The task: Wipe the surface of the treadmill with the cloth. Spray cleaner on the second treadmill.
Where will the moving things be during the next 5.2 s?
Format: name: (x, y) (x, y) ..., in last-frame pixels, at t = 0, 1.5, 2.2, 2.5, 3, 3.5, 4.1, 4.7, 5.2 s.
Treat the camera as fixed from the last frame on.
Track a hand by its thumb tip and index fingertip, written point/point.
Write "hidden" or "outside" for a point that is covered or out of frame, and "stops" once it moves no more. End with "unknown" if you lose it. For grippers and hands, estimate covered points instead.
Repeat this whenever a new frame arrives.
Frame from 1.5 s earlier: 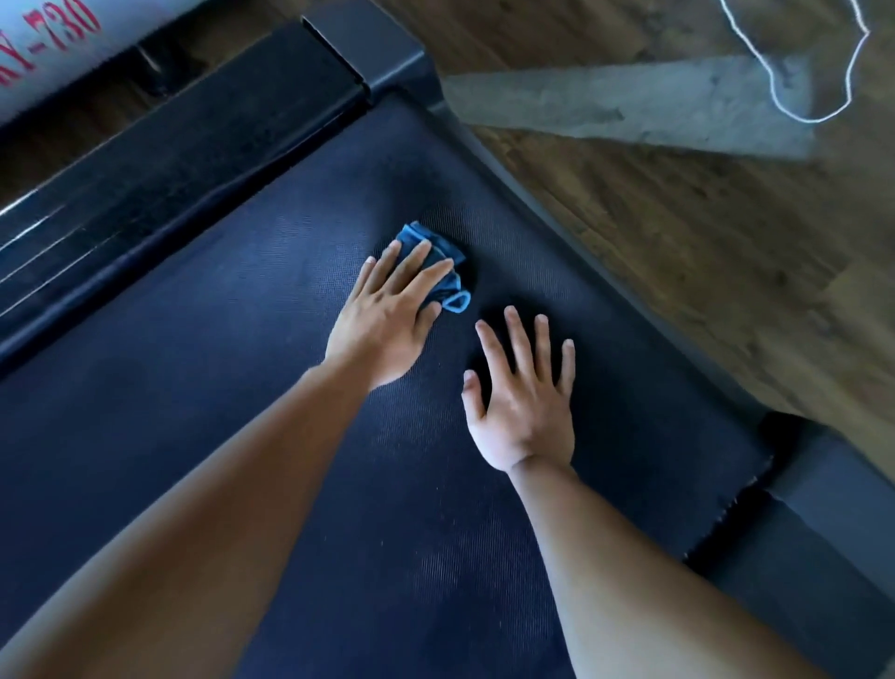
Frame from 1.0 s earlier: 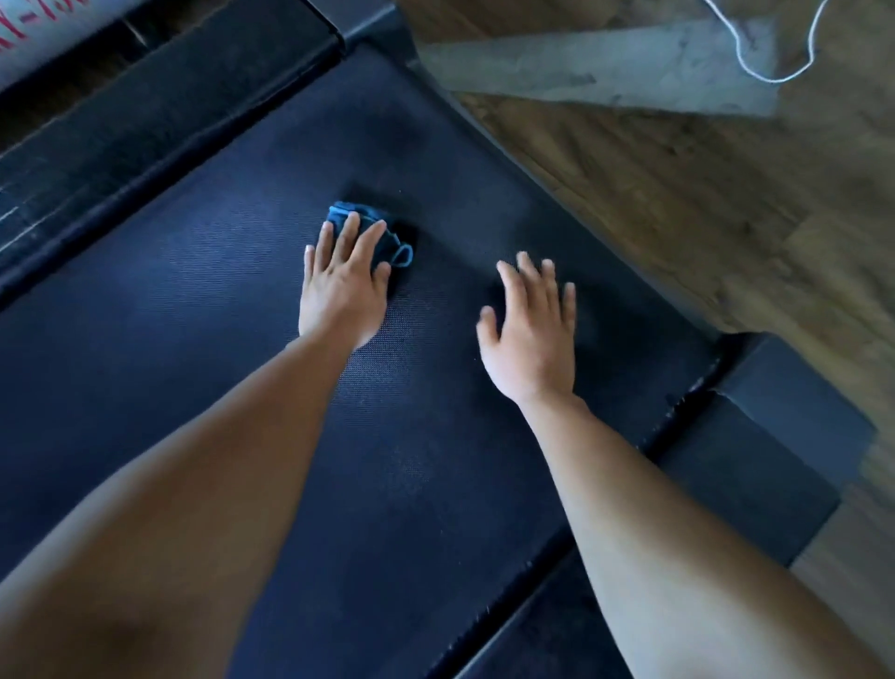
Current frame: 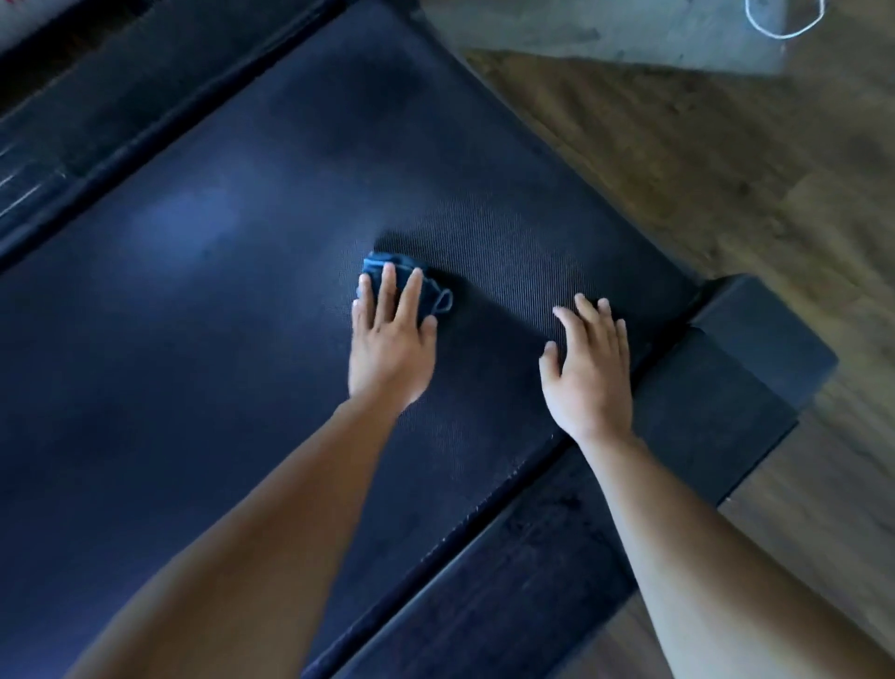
blue cleaning cloth: (399, 279) (395, 391) (106, 671) outside outside outside outside outside outside
left hand: (424, 314)/(409, 268) (305, 472)/(286, 429) outside outside outside outside outside outside outside
right hand: (555, 346)/(563, 313) (404, 422)/(408, 373) outside/(112, 636) outside outside outside outside outside outside

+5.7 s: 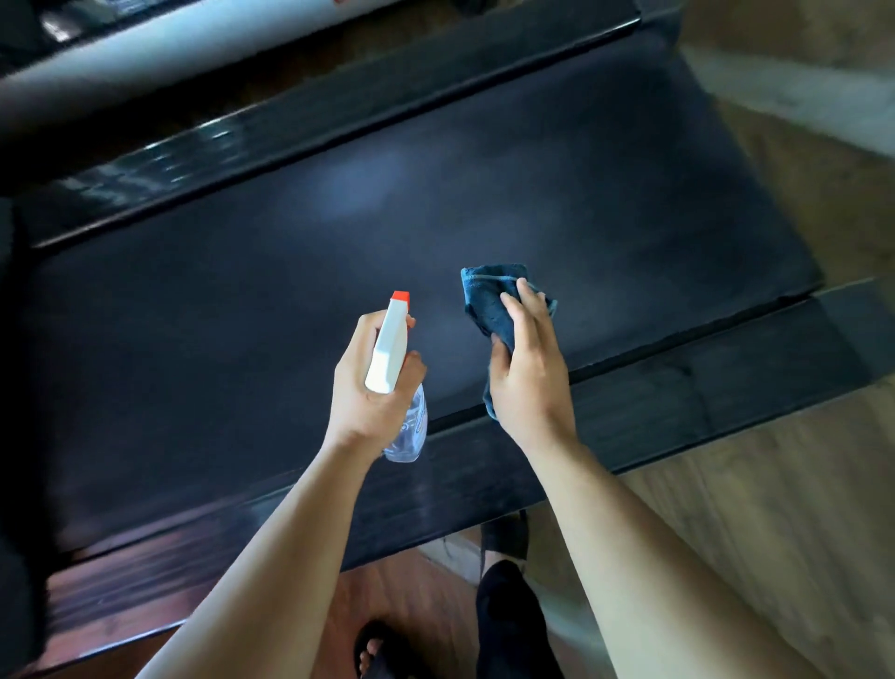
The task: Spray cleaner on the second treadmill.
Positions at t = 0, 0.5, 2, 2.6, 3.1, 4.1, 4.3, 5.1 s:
blue cleaning cloth: (492, 308) (754, 132) hidden hidden hidden hidden hidden hidden
clear spray bottle with white and red trigger: (400, 399) (535, 233) hidden hidden hidden hidden hidden outside
left hand: (411, 358)/(411, 323) (616, 129)/(636, 68) unknown
right hand: (496, 337)/(506, 299) (748, 177)/(784, 113) unknown

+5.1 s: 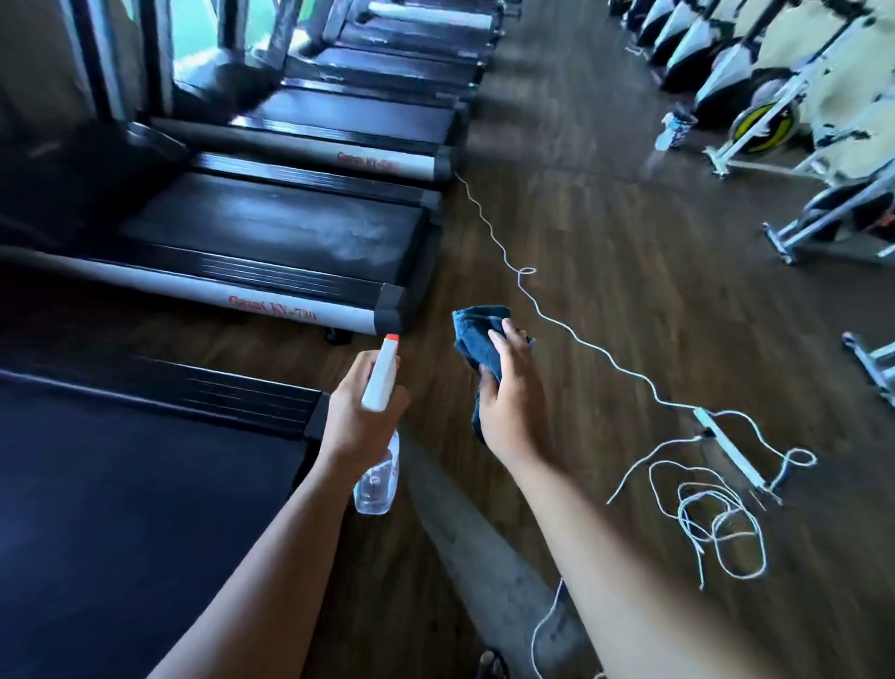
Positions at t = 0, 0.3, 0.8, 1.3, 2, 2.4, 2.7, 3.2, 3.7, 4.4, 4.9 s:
blue cleaning cloth: (480, 344) (490, 280) (420, 224) (361, 177) (322, 124) (295, 111) (280, 95) (284, 91) (281, 94) (250, 95) (254, 106)
clear spray bottle with white and red trigger: (378, 445) (417, 382) (379, 304) (330, 245) (319, 175) (292, 159) (262, 136) (248, 109) (237, 94) (180, 93) (183, 103)
left hand: (399, 390)/(398, 371) (425, 334)/(420, 314) (381, 267)/(377, 251) (328, 213)/(323, 199) (305, 151)/(296, 141) (280, 137)/(272, 127) (256, 117)/(250, 105) (244, 92)/(241, 81) (236, 80)/(232, 69) (191, 84)/(192, 73) (195, 95)/(195, 82)
right hand: (484, 365)/(491, 334) (499, 296)/(498, 268) (430, 239)/(428, 214) (371, 189)/(366, 167) (335, 130)/(324, 117) (307, 118)/(297, 104) (290, 102)/(283, 90) (291, 96)/(286, 86) (288, 101)/(285, 90) (250, 102)/(255, 92) (255, 113)/(260, 104)

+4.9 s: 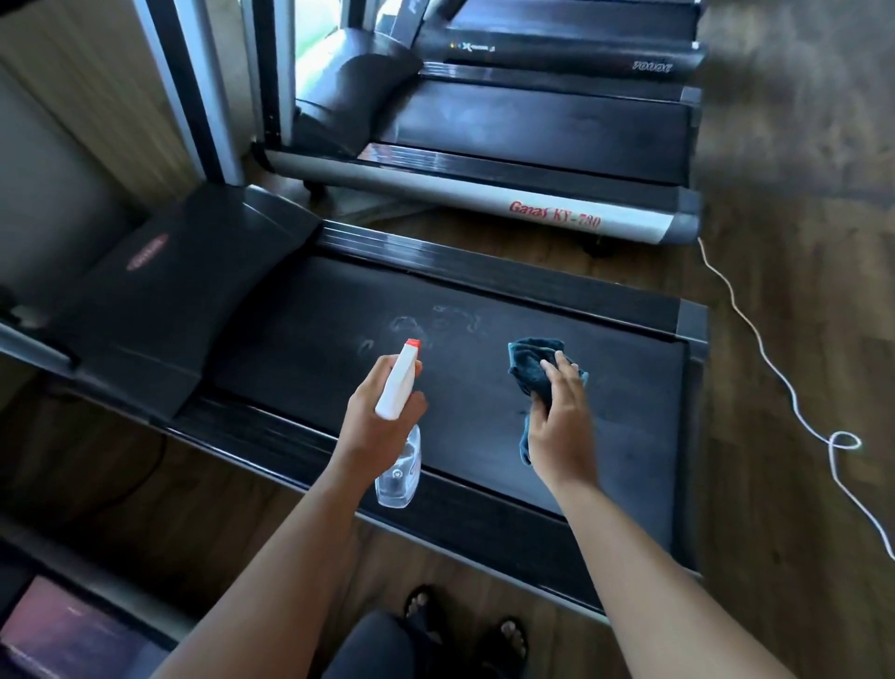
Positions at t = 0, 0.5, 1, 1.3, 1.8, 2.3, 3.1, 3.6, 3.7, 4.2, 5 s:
blue cleaning cloth: (531, 372) (508, 380) (467, 372) (477, 382) (479, 406) (463, 436) (401, 482) (384, 469) (385, 461) (372, 436) (361, 439)
clear spray bottle with white and red trigger: (399, 445) (379, 428) (360, 415) (391, 416) (406, 434) (387, 466) (319, 528) (305, 512) (308, 503) (307, 470) (287, 457)
left hand: (417, 398)/(421, 370) (401, 390)/(409, 365) (380, 388)/(386, 368) (403, 392)/(408, 375) (417, 413)/(422, 399) (401, 443)/(405, 432) (333, 500)/(336, 488) (319, 483)/(321, 471) (321, 474)/(324, 462) (318, 439)/(320, 433) (290, 416)/(292, 417)
right hand: (536, 395)/(543, 363) (508, 399)/(521, 373) (466, 387)/(479, 367) (476, 396)/(487, 377) (477, 419)/(488, 404) (460, 448)/(472, 433) (399, 495)/(409, 476) (382, 482)/(391, 463) (383, 473)/(392, 454) (372, 449)/(377, 432) (354, 450)/(363, 434)

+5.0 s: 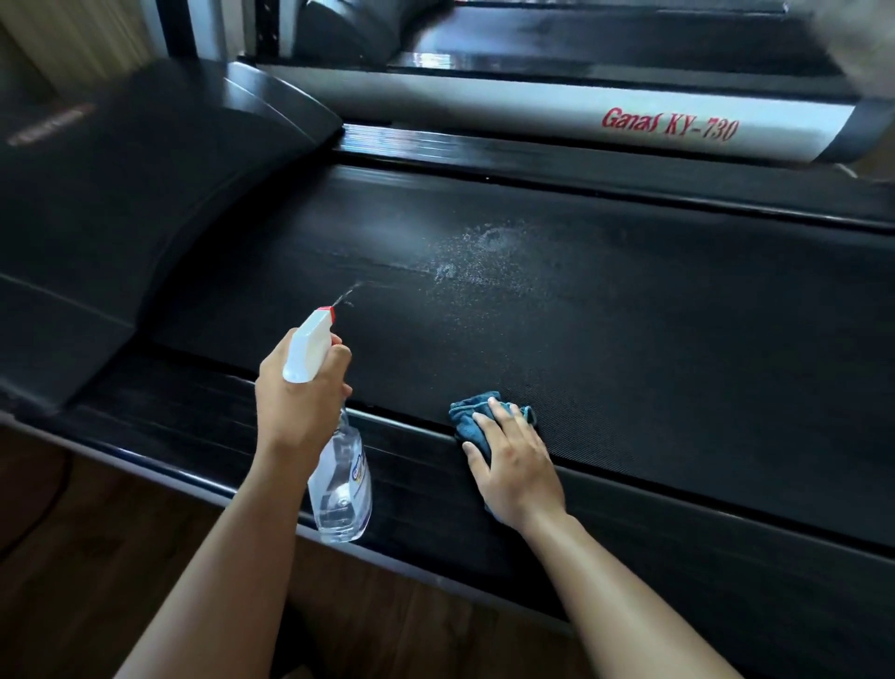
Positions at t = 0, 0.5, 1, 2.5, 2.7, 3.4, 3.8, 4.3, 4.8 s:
blue cleaning cloth: (475, 421) (475, 422) (479, 423) (630, 478) (643, 480) (685, 492) (684, 491) (683, 492) (547, 447)
clear spray bottle with white and red trigger: (333, 455) (304, 457) (321, 515) (496, 473) (506, 491) (627, 456) (616, 504) (534, 500) (380, 415)
left hand: (339, 349)/(343, 350) (297, 356)/(303, 356) (345, 403)/(349, 411) (576, 383)/(583, 378) (596, 411)/(599, 419) (740, 384)/(743, 384) (759, 460)/(752, 439) (606, 430)/(619, 417) (400, 344)/(405, 320)
right hand: (467, 444)/(476, 411) (471, 447)/(479, 412) (481, 448)/(485, 415) (627, 504)/(641, 469) (638, 510)/(654, 476) (669, 527)/(694, 495) (672, 525)/(694, 493) (672, 521)/(693, 494) (544, 469)/(557, 442)

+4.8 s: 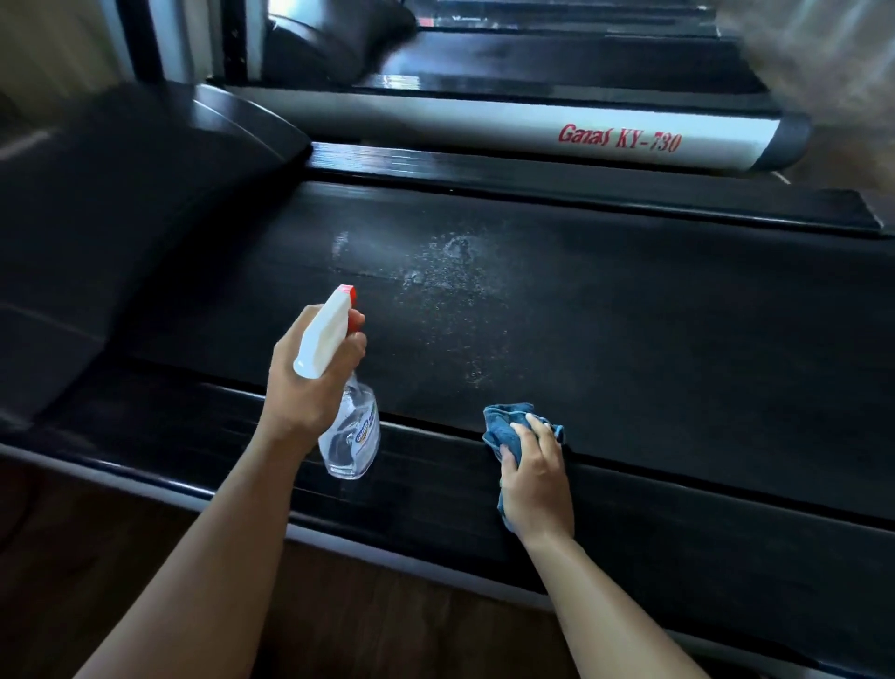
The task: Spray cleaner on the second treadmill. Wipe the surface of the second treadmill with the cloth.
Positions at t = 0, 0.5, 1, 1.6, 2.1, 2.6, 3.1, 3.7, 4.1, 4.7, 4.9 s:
blue cleaning cloth: (506, 433) (389, 417) (372, 415) (386, 439) (390, 406) (368, 375) (309, 321) (381, 302) (297, 319) (391, 317) (318, 320)
clear spray bottle with white and red trigger: (344, 403) (186, 385) (162, 392) stops
left hand: (359, 336)/(362, 313) (176, 320)/(167, 294) (153, 344)/(126, 328) (220, 401)/(154, 373) (434, 417)/(404, 387) (381, 402)/(381, 376) (317, 338)/(315, 313) (386, 319)/(396, 298) (307, 331)/(310, 309) (389, 335)/(392, 310) (325, 333)/(319, 310)
right hand: (504, 453)/(515, 428) (390, 439)/(397, 415) (366, 439)/(379, 409) (409, 444)/(422, 417) (478, 420)/(484, 403) (456, 377)/(459, 360) (425, 342)/(437, 321) (429, 343)/(440, 320) stops

